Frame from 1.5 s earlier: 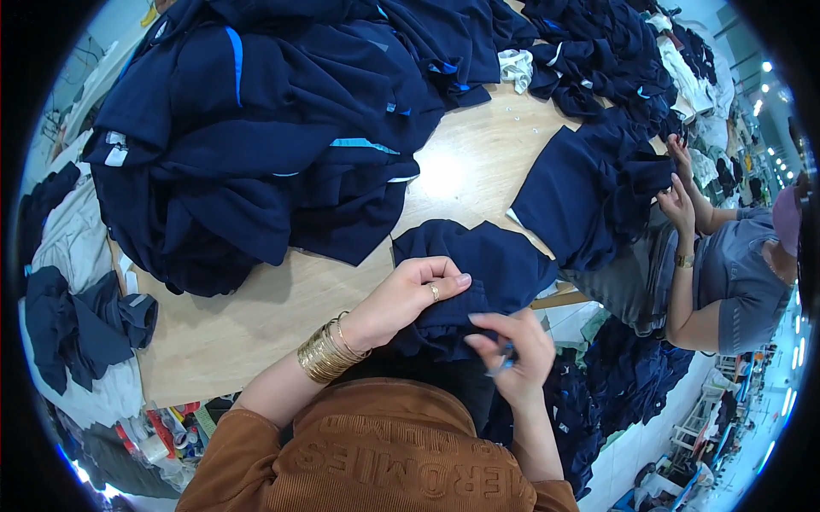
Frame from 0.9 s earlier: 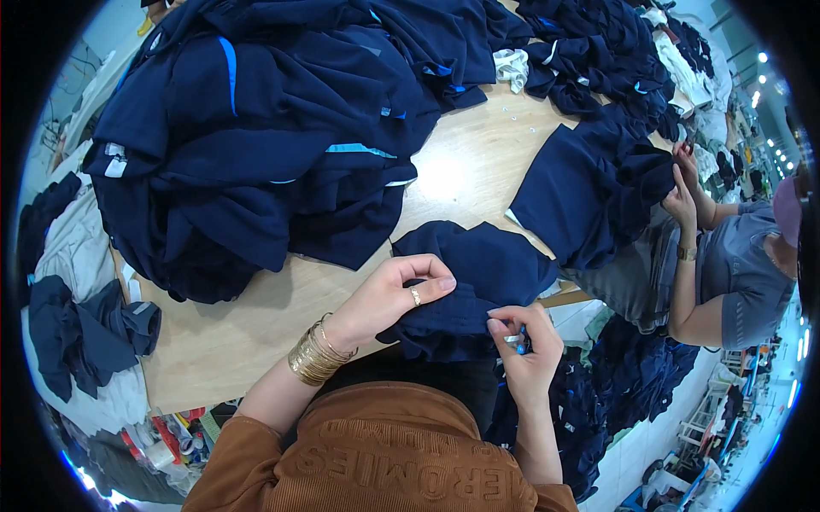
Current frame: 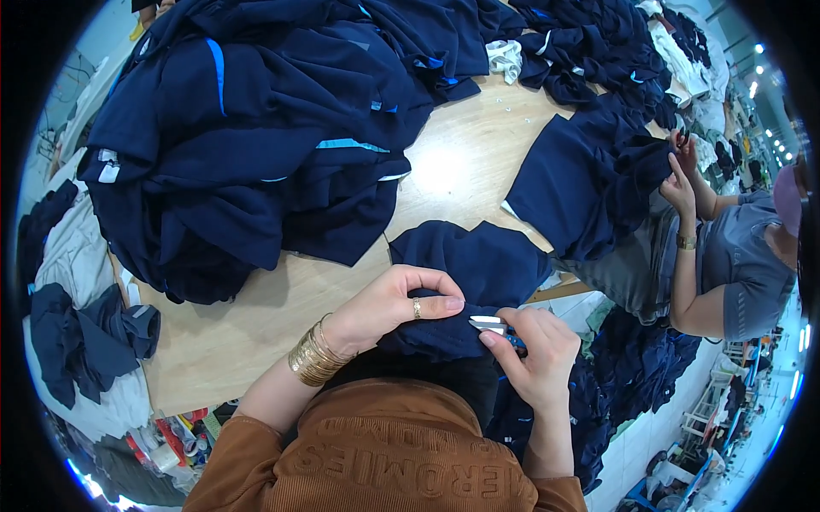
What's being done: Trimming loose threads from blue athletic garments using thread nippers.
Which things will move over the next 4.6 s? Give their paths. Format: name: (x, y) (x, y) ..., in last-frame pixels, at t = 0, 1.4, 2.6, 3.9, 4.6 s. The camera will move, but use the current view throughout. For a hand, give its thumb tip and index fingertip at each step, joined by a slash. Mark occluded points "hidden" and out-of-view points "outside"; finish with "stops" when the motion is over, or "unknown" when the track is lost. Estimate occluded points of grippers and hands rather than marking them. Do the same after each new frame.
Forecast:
navy blue athletic shorts: (466, 284) (467, 285) (467, 305) (473, 296) (471, 294)
blue thread nippers: (497, 329) (499, 344) (547, 307) (563, 335) (534, 338)
right hand: (486, 334)/(503, 321) (481, 345)/(503, 336) (511, 317)/(512, 313) (542, 315)/(554, 306) (502, 336)/(526, 314)

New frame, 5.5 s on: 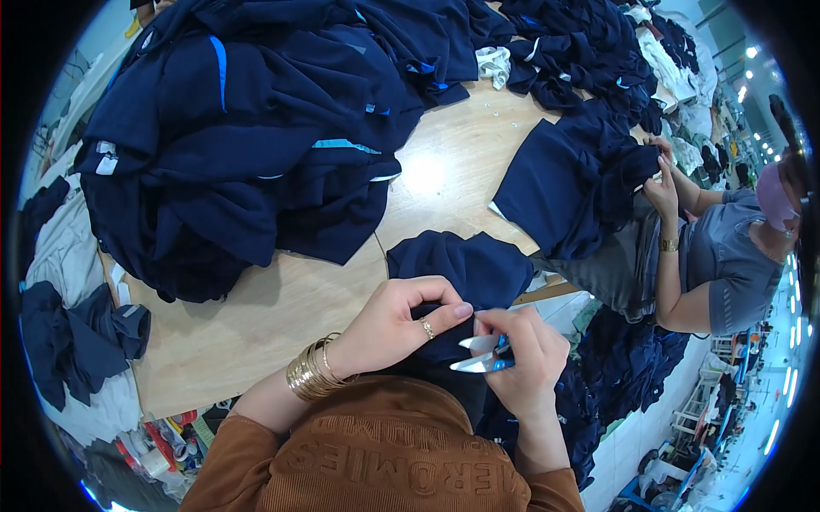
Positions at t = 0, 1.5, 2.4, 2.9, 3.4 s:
navy blue athletic shorts: (461, 289) (465, 309) (496, 316) stops
blue thread nippers: (487, 355) (669, 309) (635, 297) (652, 319) (650, 319)
left hand: (467, 311)/(458, 317) (287, 249)/(316, 246) (388, 277)/(411, 271) (367, 247)/(400, 246) (391, 256)/(424, 252)
right hand: (484, 326)/(487, 318) (652, 306)/(648, 308) (596, 305)/(599, 299) (633, 313)/(629, 314) (634, 317)/(631, 316)

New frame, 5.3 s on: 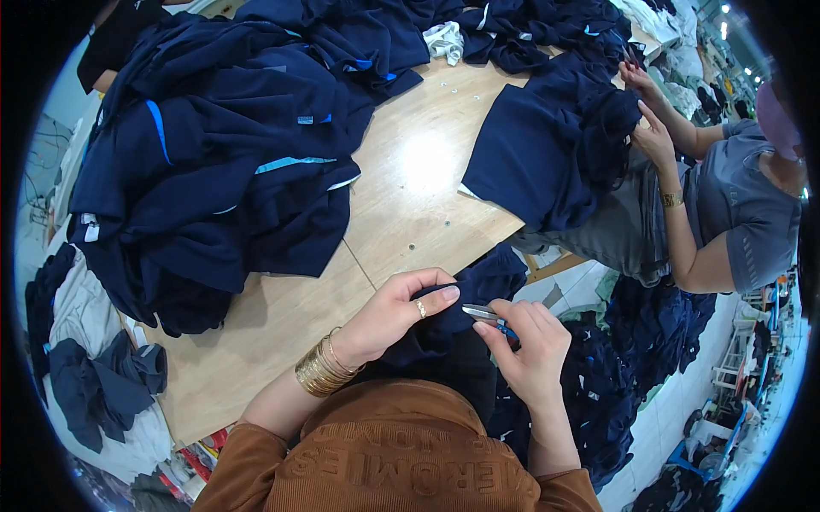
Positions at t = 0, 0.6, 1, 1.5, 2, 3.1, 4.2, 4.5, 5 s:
navy blue athletic shorts: hidden (456, 318) (458, 310) (460, 309) (455, 345) (519, 328) (458, 328) (464, 323) (538, 325)
blue thread nippers: (492, 320) (516, 318) (541, 290) (542, 290) (443, 217) (420, 184) stops
right hand: (481, 324)/(495, 310) (485, 311)/(495, 297) (511, 296)/(515, 294) (518, 294)/(521, 292) (444, 233)/(451, 201) (605, 368)/(602, 355) (520, 410)/(527, 394) (476, 383)/(486, 343) (669, 350)/(687, 332)

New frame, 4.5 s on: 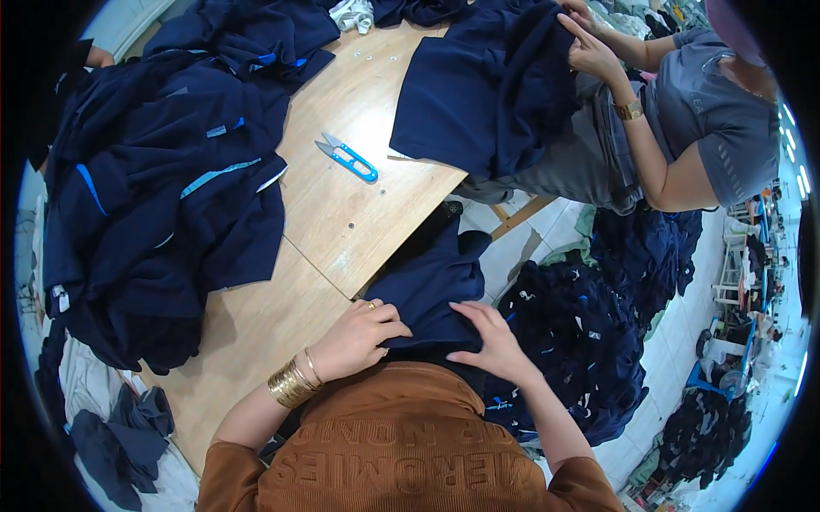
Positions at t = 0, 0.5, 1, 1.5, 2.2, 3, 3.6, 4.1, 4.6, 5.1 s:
navy blue athletic shorts: (429, 292) (495, 282) (434, 263) (430, 266) (417, 284) (412, 281) (417, 283) (414, 309) (420, 275) (400, 261)
left hand: (383, 346)/(404, 336) (349, 260)/(366, 224) (270, 248)/(277, 215) (271, 250)/(277, 212) (304, 269)/(316, 261) (284, 249)/(302, 258) (298, 253)/(310, 265) (417, 304)/(426, 269) (309, 265)/(315, 251) (212, 227)/(230, 216)
right hand: (458, 351)/(459, 308) (657, 284)/(675, 260) (641, 273)/(667, 253) (643, 274)/(671, 255) (584, 268)/(577, 251) (563, 251)/(544, 252) (552, 247)/(532, 248) (491, 315)/(470, 292) (562, 250)/(558, 233) (574, 272)/(564, 253)

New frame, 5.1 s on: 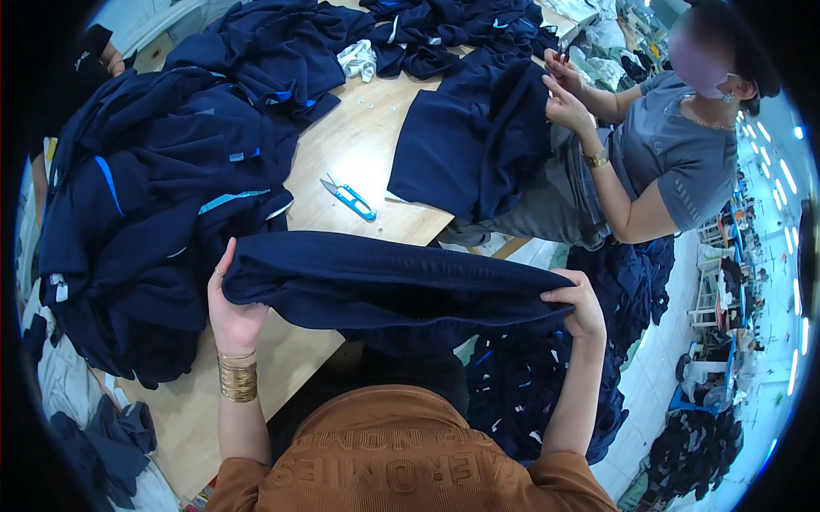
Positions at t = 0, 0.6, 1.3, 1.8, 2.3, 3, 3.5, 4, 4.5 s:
navy blue athletic shorts: (400, 288) (383, 333) (349, 321) (359, 328) (357, 332) (363, 340) (364, 342) (365, 341) (400, 332)
left hand: (228, 247)/(248, 238) (182, 326)/(180, 288) (295, 282)/(293, 259) (364, 300)/(362, 263) (356, 311)/(359, 299) (370, 317)/(360, 304) (372, 320)/(362, 306) (375, 337)/(368, 303) (330, 324)/(332, 301)
right hand: (547, 299)/(538, 283) (583, 318)/(561, 298) (391, 297)/(389, 270) (388, 275)/(391, 269) (392, 299)/(392, 299) (399, 310)/(397, 297) (401, 311)/(398, 297) (393, 333)/(402, 317) (505, 302)/(516, 301)

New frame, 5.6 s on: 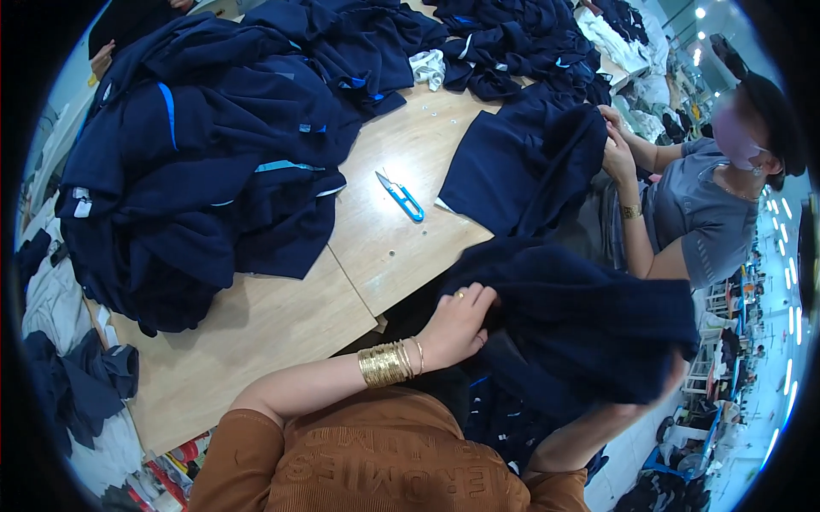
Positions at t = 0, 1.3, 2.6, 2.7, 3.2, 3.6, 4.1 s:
navy blue athletic shorts: (570, 326) (442, 315) (377, 319) (375, 319) (358, 321) stops
left hand: (479, 329)/(493, 298) (288, 219)/(312, 228) (227, 268)/(245, 229) (232, 264)/(251, 231) (293, 312)/(293, 275) (392, 334)/(398, 313) (392, 340)/(393, 327)
right hand: (677, 350)/(668, 323) (595, 338)/(589, 326) (571, 299)/(588, 308) (569, 297)/(586, 306) (444, 328)/(450, 324) (402, 323)/(402, 342) (400, 330)/(404, 352)

